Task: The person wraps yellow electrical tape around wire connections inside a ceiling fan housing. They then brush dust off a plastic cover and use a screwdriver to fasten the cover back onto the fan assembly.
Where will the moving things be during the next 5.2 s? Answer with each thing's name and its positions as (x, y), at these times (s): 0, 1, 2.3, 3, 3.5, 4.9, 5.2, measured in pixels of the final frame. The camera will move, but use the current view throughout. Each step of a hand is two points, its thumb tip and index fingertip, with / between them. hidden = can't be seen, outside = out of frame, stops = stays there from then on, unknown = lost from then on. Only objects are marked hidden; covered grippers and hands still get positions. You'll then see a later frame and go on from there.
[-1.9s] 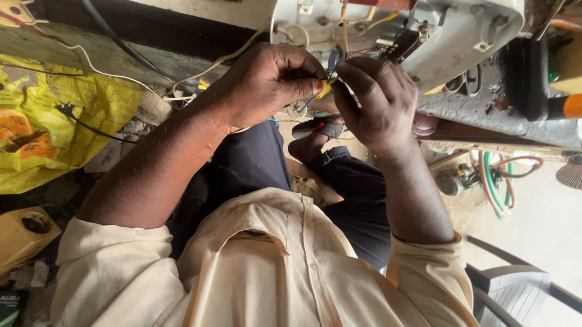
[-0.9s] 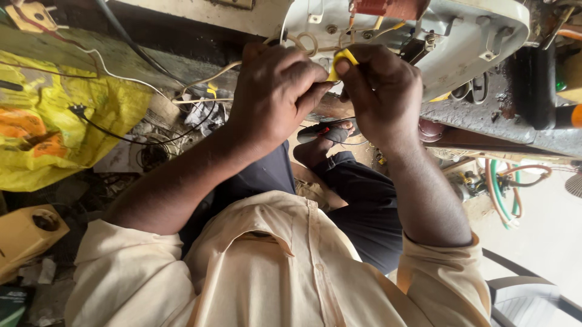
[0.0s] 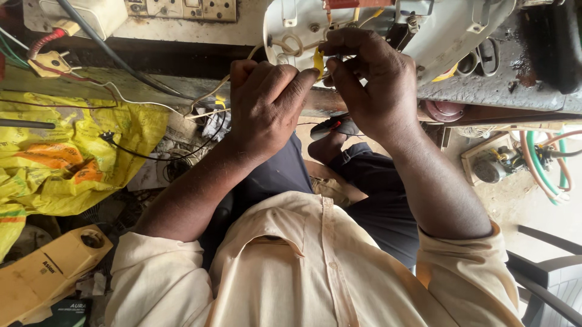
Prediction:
strip of yellow electrical tape: (318, 62) (328, 66) (317, 81) (325, 101) (336, 78) (323, 100) (330, 106)
left hand: (306, 86)/(312, 73) (309, 91)/(321, 78) (310, 83)/(304, 88) (311, 93)/(314, 86) (323, 99)/(315, 86) (317, 105)/(318, 94) (315, 109)/(310, 95)
right hand: (332, 61)/(336, 40) (349, 43)/(349, 40) (329, 74)/(332, 62) (332, 96)/(321, 91) (339, 72)/(341, 72) (325, 102)/(324, 101) (333, 95)/(334, 97)

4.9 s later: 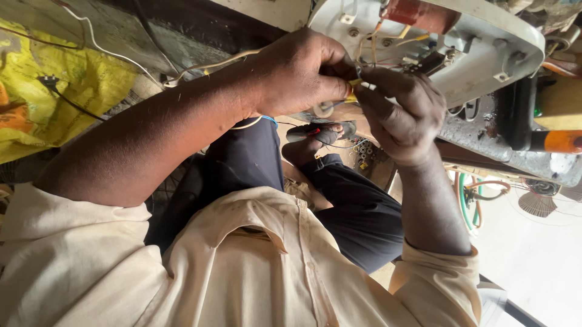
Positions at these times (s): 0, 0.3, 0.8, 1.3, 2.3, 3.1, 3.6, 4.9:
strip of yellow electrical tape: (353, 89) (361, 96) (364, 59) (349, 83) (355, 82) (354, 90) hidden (355, 76)
silver cylindrical capacitor with wires: (323, 109) hidden hidden hidden hidden hidden hidden (360, 95)
left hand: (346, 93)/(346, 82) (344, 97)/(341, 81) (343, 96)/(355, 71) (342, 92)/(335, 79) (339, 98)/(342, 77) (349, 100)/(351, 91) (350, 96)/(352, 82) (347, 59)/(343, 52)
right hand: (355, 91)/(357, 89) (366, 84)/(368, 87) (369, 70)/(379, 52) (362, 78)/(364, 72) (361, 68)/(377, 52) (363, 91)/(360, 84) (364, 88)/(377, 77) (345, 92)/(359, 77)

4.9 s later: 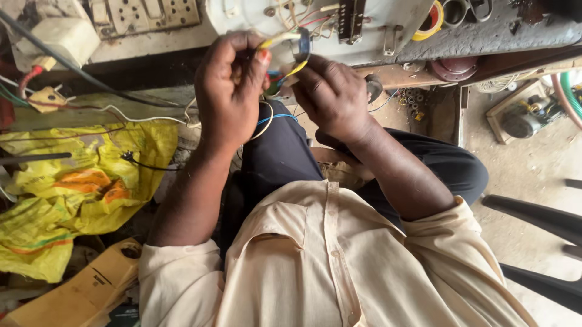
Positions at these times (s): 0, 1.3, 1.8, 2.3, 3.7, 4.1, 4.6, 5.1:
strip of yellow electrical tape: (296, 68) (292, 57) (295, 59) (292, 63) (277, 43) stops
silver cylindrical capacitor with wires: (272, 86) hidden hidden hidden (275, 78) (266, 52) stops
left hand: (268, 56)/(264, 51) (287, 65)/(273, 41) (287, 64)/(279, 41) (295, 58)/(282, 36) (267, 88)/(256, 62) (255, 69)/(240, 51) (265, 67)/(248, 46) (263, 73)/(216, 33)
right hand: (295, 86)/(296, 67) (323, 72)/(336, 58) (314, 67)/(325, 40) (311, 71)/(328, 38) (306, 147)/(305, 123) (303, 154)/(302, 131) (299, 144)/(299, 127) (286, 72)/(294, 59)

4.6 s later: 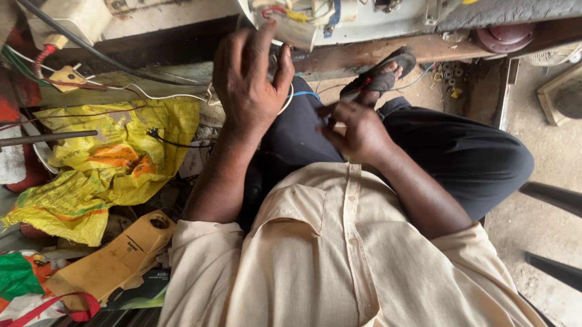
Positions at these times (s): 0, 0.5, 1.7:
silver cylindrical capacitor with wires: (293, 33) (289, 31) (307, 21)
white fan housing: (349, 15) (349, 15) outside
left hand: (287, 46)/(269, 23) (285, 51)/(236, 9) (329, 31)/(285, 19)
right hand: (321, 128)/(321, 110) (308, 50)/(316, 35) outside

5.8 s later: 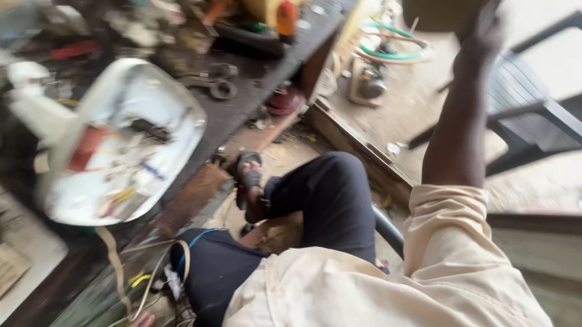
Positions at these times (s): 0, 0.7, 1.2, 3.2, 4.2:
gold-coloured square cover plate: hidden (437, 189) (471, 192) (217, 226) (332, 168)
left hand: (176, 304)/(154, 293) (188, 276)/(171, 254) (194, 282)/(184, 260) (187, 249)/(195, 233) (309, 166)/(313, 151)

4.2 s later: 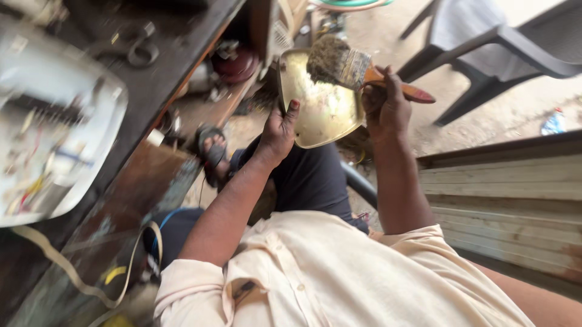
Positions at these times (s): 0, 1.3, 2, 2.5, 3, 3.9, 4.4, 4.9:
gold-coloured square cover plate: (320, 102) (362, 106) (358, 96) (377, 79) (372, 89) (384, 99) (375, 118) (373, 100)
paintbrush with orange-red handle: (364, 73) (427, 101) (474, 97) (427, 112) (428, 119) (407, 122) (416, 110) (448, 114)
left hand: (295, 101)/(300, 89) (334, 110)/(333, 103) (340, 95)/(335, 88) (352, 91)/(354, 75) (350, 98)/(350, 87) (343, 93)/(351, 88) (351, 104)/(349, 100) (356, 101)/(352, 93)
right hand: (394, 72)/(381, 70) (420, 97)/(424, 86) (458, 95)/(466, 87) (423, 108)/(426, 107) (425, 113)/(427, 112) (385, 133)/(391, 115) (407, 107)/(417, 92) (437, 111)/(452, 95)

